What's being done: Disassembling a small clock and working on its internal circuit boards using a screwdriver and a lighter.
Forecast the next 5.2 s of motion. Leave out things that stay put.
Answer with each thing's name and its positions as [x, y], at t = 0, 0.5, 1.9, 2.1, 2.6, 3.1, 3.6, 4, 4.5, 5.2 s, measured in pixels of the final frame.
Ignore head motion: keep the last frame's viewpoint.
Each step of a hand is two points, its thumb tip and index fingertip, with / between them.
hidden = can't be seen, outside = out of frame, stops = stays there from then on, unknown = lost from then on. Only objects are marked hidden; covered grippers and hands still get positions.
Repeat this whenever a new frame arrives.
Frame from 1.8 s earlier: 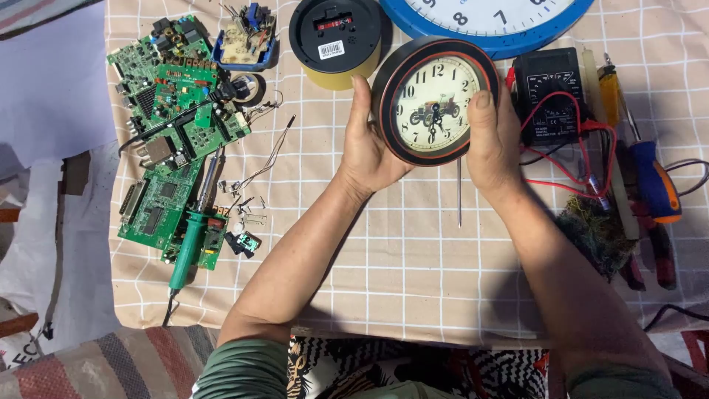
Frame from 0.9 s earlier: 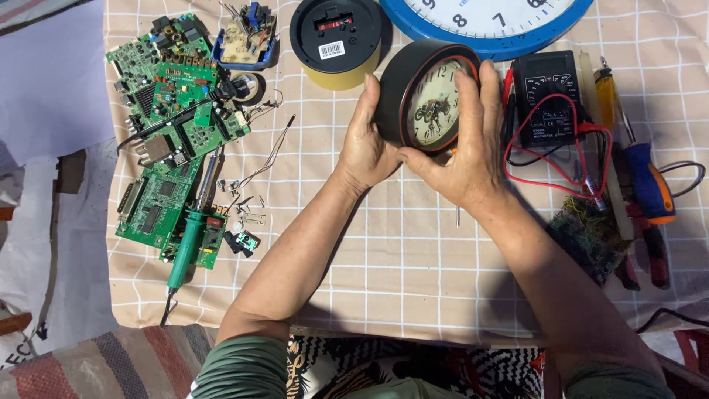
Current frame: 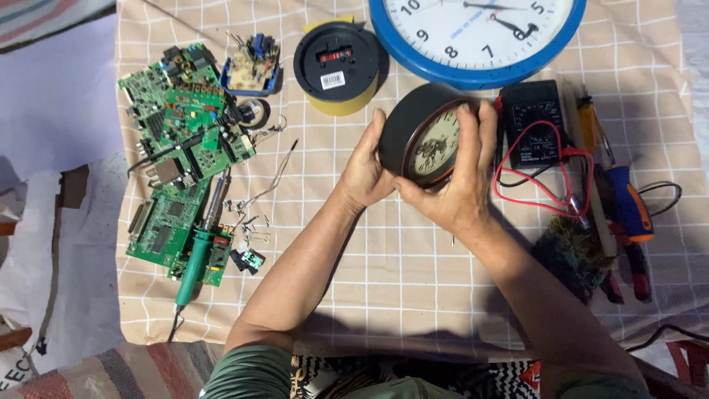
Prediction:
small round black clock: [428, 135] [417, 156] [413, 203] [413, 205] [431, 207] [444, 204] [451, 199] [429, 195] [418, 203] [416, 204]
left hand: [380, 111]/[431, 111] [382, 134]/[410, 135] [383, 205]/[388, 197] [383, 206]/[392, 200] [401, 209]/[402, 201] [420, 208]/[393, 163] [423, 197]/[416, 170] [407, 195]/[385, 164] [401, 206]/[370, 167] [399, 210]/[372, 167]
right hand: [395, 176]/[464, 112] [391, 206]/[443, 124] [421, 256]/[455, 151] [419, 264]/[458, 163] [451, 253]/[460, 157] [487, 228]/[464, 147] [545, 173]/[474, 151] [498, 171]/[452, 165] [432, 213]/[449, 175] [432, 209]/[447, 182]

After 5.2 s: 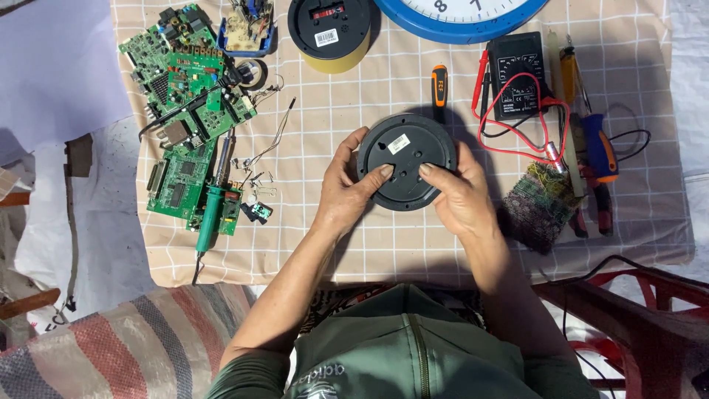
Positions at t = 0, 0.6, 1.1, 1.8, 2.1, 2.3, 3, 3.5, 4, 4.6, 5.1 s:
small round black clock: [407, 162] [376, 152] [387, 144] [388, 131] stops
orange and black screwdriver: [439, 102] [439, 102] [444, 115] [441, 119] [440, 122] [439, 123] [433, 123] [441, 57] [427, 67] [408, 74] [387, 78]
left hand: [390, 168]/[365, 129] [360, 154]/[337, 130] [376, 142]/[351, 120] [373, 129]/[344, 102] [372, 126]/[339, 101] [369, 124]/[337, 101] [404, 175]/[344, 123] [401, 176]/[346, 125] [401, 176]/[366, 132] [404, 175]/[369, 135] [404, 176]/[342, 124]
right hand: [421, 166]/[435, 141] [440, 139]/[449, 127] [438, 138]/[448, 121] [441, 136]/[450, 118] [443, 136]/[451, 118] [443, 135]/[450, 116] [446, 136]/[455, 113] [452, 57]/[472, 11] [449, 68]/[455, 65] [443, 85]/[449, 81] [437, 89]/[443, 85]

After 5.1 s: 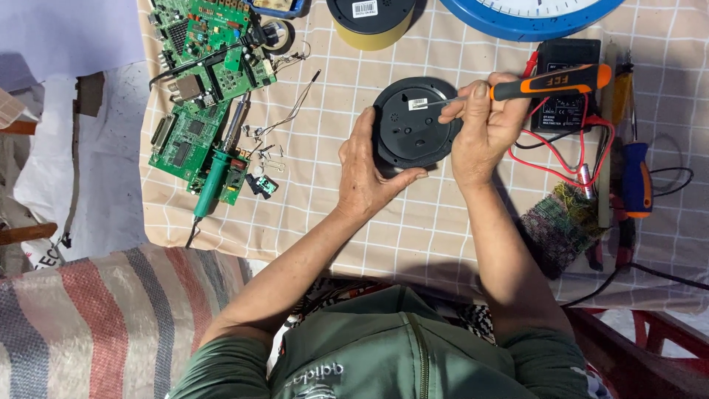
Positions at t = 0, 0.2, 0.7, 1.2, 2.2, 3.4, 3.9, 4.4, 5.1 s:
orange and black screwdriver: [502, 92] [490, 98] [471, 106] [466, 107] [471, 106] [475, 101] [443, 80] [427, 61] [435, 60]
right hand: [484, 89]/[490, 86] [474, 95]/[482, 85] [455, 103]/[464, 92] [449, 104]/[457, 93] [455, 102]/[465, 90] [458, 95]/[469, 85] [423, 84]/[429, 77] [411, 51]/[418, 40] [423, 51]/[452, 76]

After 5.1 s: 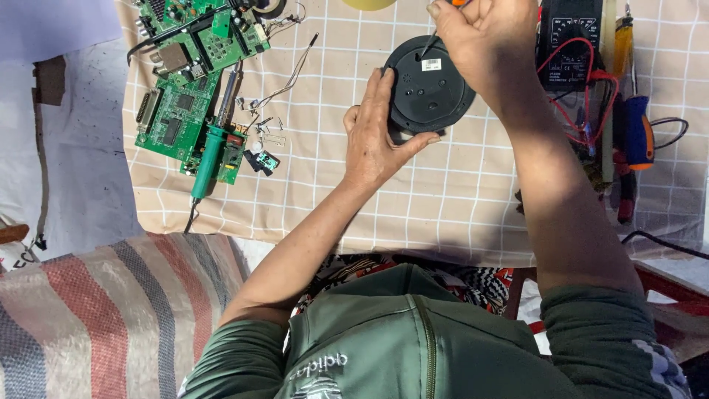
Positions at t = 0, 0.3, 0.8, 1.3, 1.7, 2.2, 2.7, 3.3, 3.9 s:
orange and black screwdriver: [450, 10] [447, 13] [442, 18] [482, 6] [461, 61] [446, 59] [432, 59] [486, 57] [487, 77]
right hand: [435, 2]/[469, 26] outside/[470, 3] outside outside/[554, 44] [485, 47]/outside [461, 51]/outside [439, 54]/[430, 2] [501, 32]/[533, 19] [505, 51]/[531, 21]

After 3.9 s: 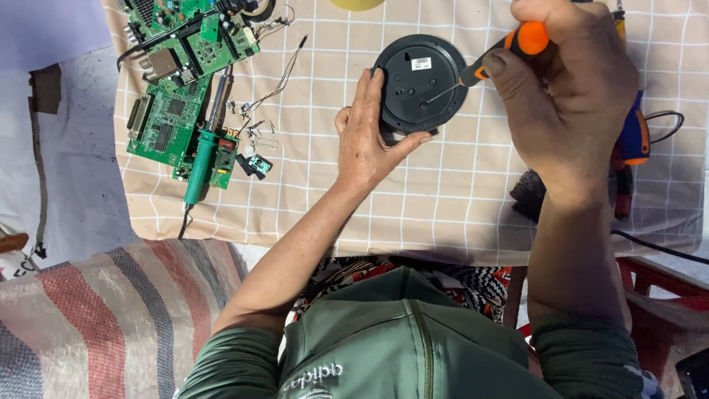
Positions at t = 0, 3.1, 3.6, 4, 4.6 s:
orange and black screwdriver: [474, 73] [481, 141] [465, 143] [465, 137] [462, 134]
right hand: [491, 46]/[516, 15] [508, 79]/[505, 78] [499, 86]/[497, 80] [498, 84]/[500, 76] [492, 84]/[492, 76]

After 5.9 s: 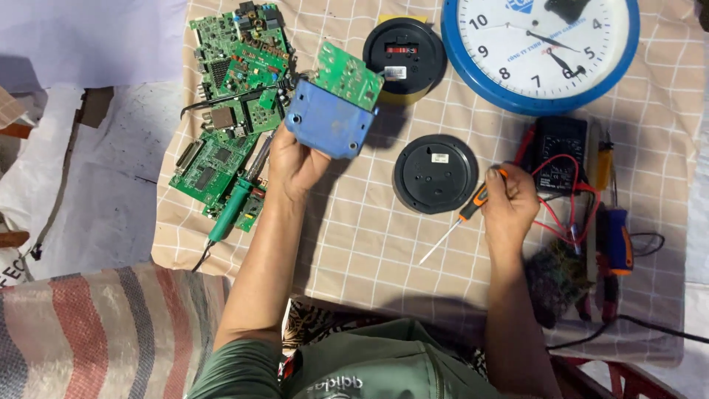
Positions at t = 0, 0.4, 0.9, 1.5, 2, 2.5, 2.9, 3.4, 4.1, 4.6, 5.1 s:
orange and black screwdriver: [469, 211] [457, 228] [483, 184] stops
circuit board in blue plastic casing: [333, 105] [359, 166] [378, 218] [388, 231] [396, 269] [410, 282] [416, 278] [414, 265] [405, 254] [403, 249] [409, 231]
yellow lighter: [605, 167] [605, 167] [605, 167] [605, 167] [605, 167] [605, 167] [605, 167] [607, 157] [619, 141] [518, 212] [473, 250]
left hand: [305, 105]/[313, 102] [329, 163]/[340, 154] [345, 197]/[353, 199] [407, 282]/[383, 184] [384, 240]/[425, 242] [402, 250]/[432, 260] [392, 263]/[422, 261] [386, 244]/[431, 237] [376, 228]/[424, 225] [400, 269]/[409, 207] [414, 271]/[413, 199]
right hand: [493, 171]/[499, 168] [463, 192]/[463, 175] [443, 202]/[432, 196] [428, 225]/[420, 217] [437, 236]/[450, 211] [435, 229]/[436, 222] [437, 226]/[437, 218] [612, 166]/[611, 171] [621, 155]/[623, 152] [527, 225]/[528, 203] [514, 236]/[459, 253]

